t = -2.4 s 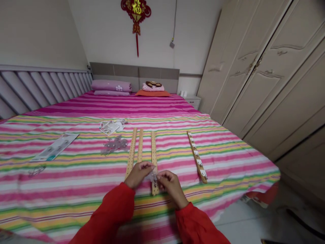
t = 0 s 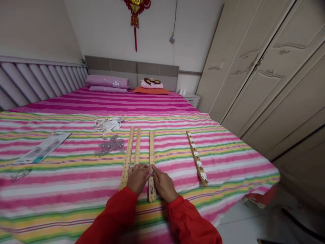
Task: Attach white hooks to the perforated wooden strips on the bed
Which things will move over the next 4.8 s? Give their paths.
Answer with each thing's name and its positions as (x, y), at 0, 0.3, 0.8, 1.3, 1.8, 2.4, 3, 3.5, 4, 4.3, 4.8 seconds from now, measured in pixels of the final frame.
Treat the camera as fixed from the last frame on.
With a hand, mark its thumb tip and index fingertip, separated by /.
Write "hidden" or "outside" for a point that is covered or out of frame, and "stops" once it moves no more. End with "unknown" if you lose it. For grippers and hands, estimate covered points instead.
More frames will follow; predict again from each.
clear adhesive hook: (151, 171) (152, 172) (152, 173) (155, 178) stops
clear adhesive hook: hidden hidden hidden hidden (112, 147) (137, 169) (149, 189) (151, 192) (155, 183) (155, 174) (155, 161)
left hand: (150, 173)/(154, 165) (150, 173)/(153, 166) (149, 173)/(154, 166) (129, 156)/(132, 152) (119, 149)/(120, 149) (133, 169)/(132, 168) (150, 186)/(148, 184) (152, 184)/(151, 181) (148, 169)/(153, 177) (152, 165)/(153, 170) (158, 158)/(153, 157)
right hand: (155, 173)/(151, 165) (155, 174)/(152, 167) (152, 191)/(154, 184) (163, 187)/(161, 183) (165, 184)/(162, 182) (159, 178)/(155, 183) (156, 182)/(151, 178) (157, 185)/(153, 182) (158, 183)/(157, 181) (159, 173)/(159, 179) (158, 159)/(159, 161)

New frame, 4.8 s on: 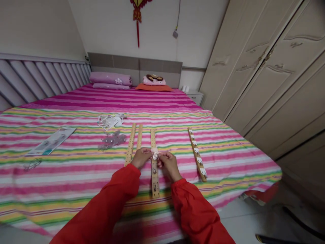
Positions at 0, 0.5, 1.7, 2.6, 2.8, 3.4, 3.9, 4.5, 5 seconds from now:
clear adhesive hook: hidden hidden hidden hidden hidden hidden (119, 139) (117, 145) (141, 155)
left hand: (158, 152)/(153, 152) (155, 154)/(152, 154) (153, 156)/(152, 156) (155, 153)/(152, 155) (154, 154)/(151, 156) (126, 142)/(126, 141) (124, 141)/(122, 144) (117, 145)/(117, 143) (140, 150)/(142, 152)
right hand: (158, 154)/(159, 156) (157, 157)/(158, 158) (155, 159)/(159, 157) (153, 160)/(158, 158) (153, 159)/(158, 159) (157, 161)/(158, 158) (158, 159)/(158, 159) (159, 160)/(158, 158) (151, 156)/(152, 151)

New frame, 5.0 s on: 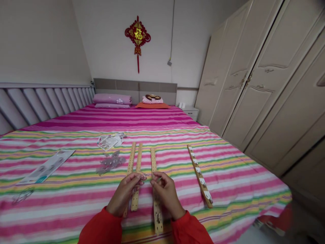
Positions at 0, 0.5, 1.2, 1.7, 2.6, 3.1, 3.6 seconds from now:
clear adhesive hook: (143, 180) (155, 174) (154, 176) (156, 166) (156, 168) stops
left hand: (142, 174)/(143, 176) (153, 177)/(154, 176) (154, 177)/(154, 178) (158, 164)/(154, 164) (156, 164)/(153, 166) stops
right hand: (152, 180)/(153, 174) (160, 176)/(159, 180) (161, 169)/(159, 173) (159, 166)/(161, 171) (158, 169)/(160, 173) (157, 170)/(160, 174) (156, 171)/(159, 172)

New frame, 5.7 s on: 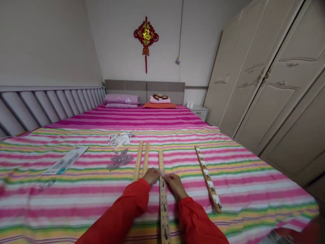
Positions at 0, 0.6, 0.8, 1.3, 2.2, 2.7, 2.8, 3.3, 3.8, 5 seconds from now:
clear adhesive hook: hidden hidden (110, 168) (117, 166) (161, 171) (162, 171) (162, 169) (162, 161) (162, 163) (162, 165)
right hand: (163, 175)/(164, 179) (164, 174)/(166, 179) (164, 174)/(166, 179) (165, 174)/(166, 178) (162, 174)/(162, 173) (166, 168)/(166, 170) (165, 167)/(165, 168) (164, 161)/(166, 163) (164, 164)/(165, 165) (161, 166)/(165, 165)

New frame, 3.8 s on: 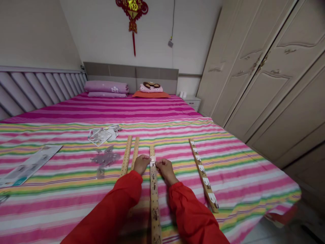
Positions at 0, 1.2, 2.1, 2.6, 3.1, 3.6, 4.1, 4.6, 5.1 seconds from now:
clear adhesive hook: (101, 174) (101, 174) (101, 174) (101, 174) (100, 176) (100, 180) (129, 183) (147, 175) (152, 168)
right hand: (155, 162)/(157, 164) (152, 164)/(157, 162) (153, 164)/(155, 165) (154, 168)/(154, 172) (157, 169)/(157, 170) (159, 171)/(160, 170) (145, 183)/(145, 172) (151, 178)/(151, 180) (154, 167)/(156, 170)

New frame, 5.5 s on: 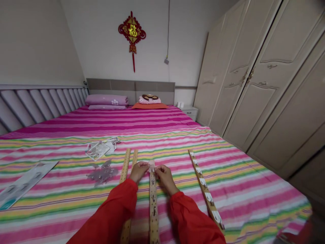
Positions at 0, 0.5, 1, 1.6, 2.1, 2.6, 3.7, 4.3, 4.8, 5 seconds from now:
clear adhesive hook: hidden hidden hidden hidden hidden hidden (97, 186) (107, 184) (134, 180) (140, 180)
left hand: (152, 165)/(150, 165) (152, 166)/(150, 166) (152, 167)/(149, 168) stops
right hand: (154, 167)/(156, 171) (155, 168)/(157, 173) (154, 169)/(157, 173) (155, 170)/(157, 173) (154, 172)/(156, 172) (154, 170)/(156, 173) (157, 174)/(159, 179) stops

